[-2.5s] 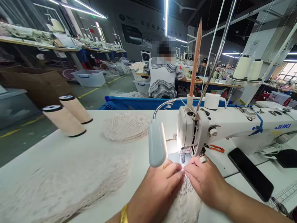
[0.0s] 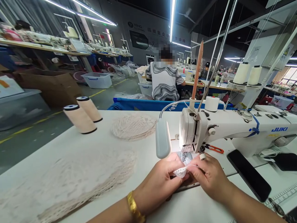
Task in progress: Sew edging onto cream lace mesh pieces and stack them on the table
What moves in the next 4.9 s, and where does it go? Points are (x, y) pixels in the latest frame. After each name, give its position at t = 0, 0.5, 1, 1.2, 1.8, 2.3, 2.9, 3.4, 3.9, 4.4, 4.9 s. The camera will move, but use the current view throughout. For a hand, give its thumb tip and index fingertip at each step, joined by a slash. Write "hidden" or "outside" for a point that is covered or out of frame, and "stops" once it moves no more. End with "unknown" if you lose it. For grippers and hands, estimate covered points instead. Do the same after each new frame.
cream lace mesh piece: (181, 172) (184, 169) (185, 167) (183, 163) (184, 166) (182, 161) (182, 158) (180, 153) (179, 152) (177, 156) (188, 174)
left hand: (183, 174)/(181, 187) (182, 183)/(187, 193) (178, 172)/(183, 181) (184, 163)/(183, 176) (179, 179)/(185, 188) (179, 172)/(183, 182) (174, 174)/(183, 183) (179, 165)/(184, 172) (179, 164)/(185, 169) (177, 168)/(174, 172) (175, 174)/(173, 187)
right hand: (190, 167)/(190, 176) (185, 182)/(194, 188) (182, 181)/(187, 174) (192, 166)/(187, 169) (188, 180)/(192, 186) (190, 175)/(191, 178) (191, 176)/(190, 181) (192, 171)/(188, 172) (192, 170)/(186, 170) (194, 165)/(187, 164) (205, 162)/(201, 168)

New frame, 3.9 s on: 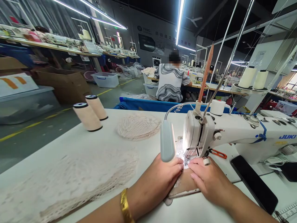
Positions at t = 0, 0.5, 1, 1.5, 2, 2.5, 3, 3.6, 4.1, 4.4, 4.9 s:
cream lace mesh piece: (182, 155) (180, 159) (190, 178) (189, 184) (189, 180) (187, 173) (185, 164) (183, 154) (180, 156) (172, 176) (169, 204)
left hand: (181, 167)/(187, 173) (179, 171)/(176, 175) (178, 177)/(175, 191) (182, 182)/(184, 194) (180, 176)/(182, 187) (179, 178)/(185, 188) (177, 179)/(182, 193) (180, 168)/(183, 175) (177, 169)/(179, 161) (172, 160)/(176, 166) (171, 173)/(169, 181)
right hand: (194, 174)/(188, 173) (197, 169)/(190, 167) (208, 166)/(203, 173) (200, 182)/(193, 189) (200, 179)/(189, 183) (199, 181)/(189, 185) (196, 182)/(189, 186) (199, 173)/(187, 168) (200, 173)/(190, 175) (185, 187)/(172, 178) (183, 193)/(184, 198)

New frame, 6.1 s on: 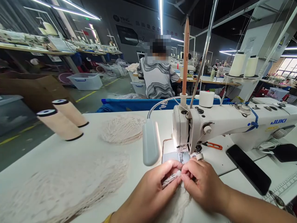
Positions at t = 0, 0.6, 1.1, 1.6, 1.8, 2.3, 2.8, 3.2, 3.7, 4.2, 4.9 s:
cream lace mesh piece: (177, 197) (177, 198) (177, 199) (179, 198) (180, 198) (178, 192) (176, 189) (175, 187) (178, 167) (176, 166) (176, 164)
left hand: (181, 175)/(182, 178) (183, 175)/(184, 178) (182, 174)/(177, 186) (177, 170)/(179, 176) (177, 174)/(179, 184) (176, 171)/(178, 182) (179, 167)/(183, 175) (176, 166)/(183, 169) (172, 183)/(180, 184) (178, 168)/(177, 173) (175, 178)/(182, 185)
right hand: (184, 174)/(184, 180) (186, 174)/(187, 180) (186, 175)/(187, 180) (188, 168)/(187, 174) (188, 169)/(186, 178) (190, 171)/(186, 178) (192, 167)/(189, 174) (191, 168)/(187, 171) (190, 170)/(187, 177) (185, 163)/(187, 171) (189, 175)/(185, 179)

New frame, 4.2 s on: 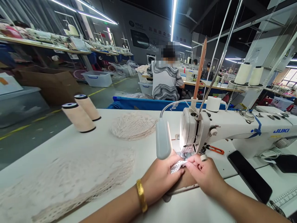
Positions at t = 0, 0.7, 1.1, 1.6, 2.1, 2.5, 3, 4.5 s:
cream lace mesh piece: (178, 165) (179, 164) (178, 160) (177, 156) (177, 153) (176, 177) (194, 171) (188, 162)
left hand: (180, 168)/(179, 173) (178, 177)/(184, 184) (178, 176)/(184, 182) (176, 173)/(180, 181) (177, 166)/(182, 170) (172, 161)/(169, 172) (175, 174)/(180, 182) (179, 172)/(182, 180)
right hand: (188, 164)/(189, 172) (191, 176)/(186, 180) (194, 175)/(189, 181) (194, 171)/(189, 178) (193, 170)/(186, 173) (188, 172)/(189, 174) (205, 163)/(198, 166) (195, 175)/(186, 179)

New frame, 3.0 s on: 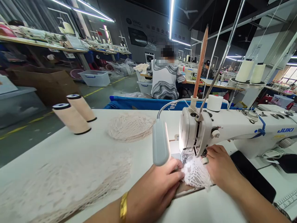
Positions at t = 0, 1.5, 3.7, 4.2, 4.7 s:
cream lace mesh piece: (195, 173) (189, 164) hidden hidden hidden
right hand: (206, 164)/(199, 167) (196, 177)/(186, 181) (197, 170)/(188, 172) stops

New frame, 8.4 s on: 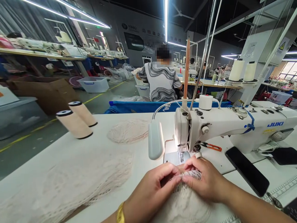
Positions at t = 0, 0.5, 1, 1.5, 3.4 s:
cream lace mesh piece: (185, 198) (185, 200) (185, 196) (185, 194) (183, 163)
right hand: (183, 180)/(184, 174) (186, 173)/(186, 176) (188, 168)/(185, 168) (190, 168)/(186, 169) (190, 160)/(188, 167)

